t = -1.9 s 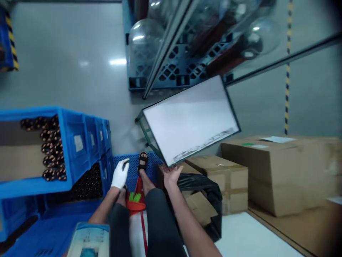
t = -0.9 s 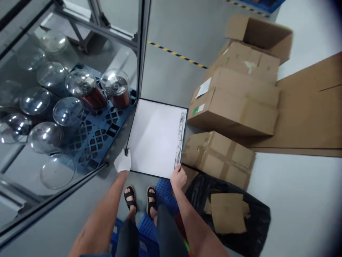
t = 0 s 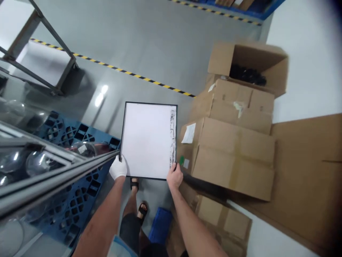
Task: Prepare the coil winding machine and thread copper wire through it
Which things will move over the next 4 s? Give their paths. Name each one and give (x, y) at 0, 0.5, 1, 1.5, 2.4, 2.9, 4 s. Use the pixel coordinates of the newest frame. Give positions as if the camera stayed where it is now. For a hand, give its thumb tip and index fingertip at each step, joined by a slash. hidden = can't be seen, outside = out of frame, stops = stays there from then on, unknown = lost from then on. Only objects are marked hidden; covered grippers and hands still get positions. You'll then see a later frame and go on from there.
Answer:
small white-topped table with green frame: (149, 140) (137, 103) (122, 70) (100, 41) (15, 42) outside outside
left hand: (121, 157)/(121, 160) (118, 117)/(118, 124) (106, 83)/(109, 92) (86, 51)/(90, 61) outside/(11, 71) outside outside
right hand: (174, 165)/(173, 166) (165, 113)/(165, 118) (148, 70)/(149, 77) (122, 36)/(126, 44) (26, 27)/(39, 36) outside/(10, 10) outside

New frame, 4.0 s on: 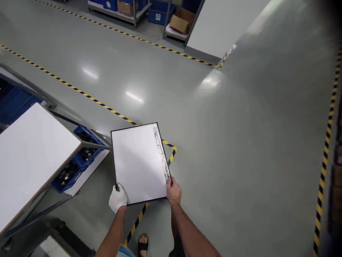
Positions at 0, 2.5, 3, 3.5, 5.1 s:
small white-topped table with green frame: (140, 163) (57, 39) (44, 27) (32, 15) (7, 2)
right hand: (169, 179)/(169, 180) (65, 27)/(70, 33) (51, 16)/(58, 22) (39, 9)/(45, 12) outside

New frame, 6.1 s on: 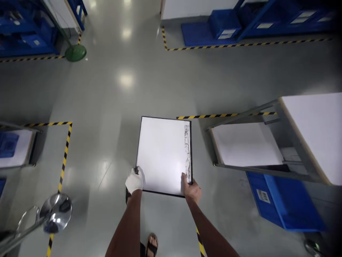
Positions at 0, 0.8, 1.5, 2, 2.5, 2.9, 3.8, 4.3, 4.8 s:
small white-topped table with green frame: (165, 155) (197, 90) (225, 72) (252, 56) (305, 38) outside outside outside outside
left hand: (142, 171)/(137, 170) (169, 86)/(165, 94) unknown
right hand: (183, 173)/(188, 179) (204, 106)/(203, 118) (229, 76)/(222, 87) (261, 60)/(254, 72) (307, 46)/(293, 59) outside/(334, 54) outside outside outside

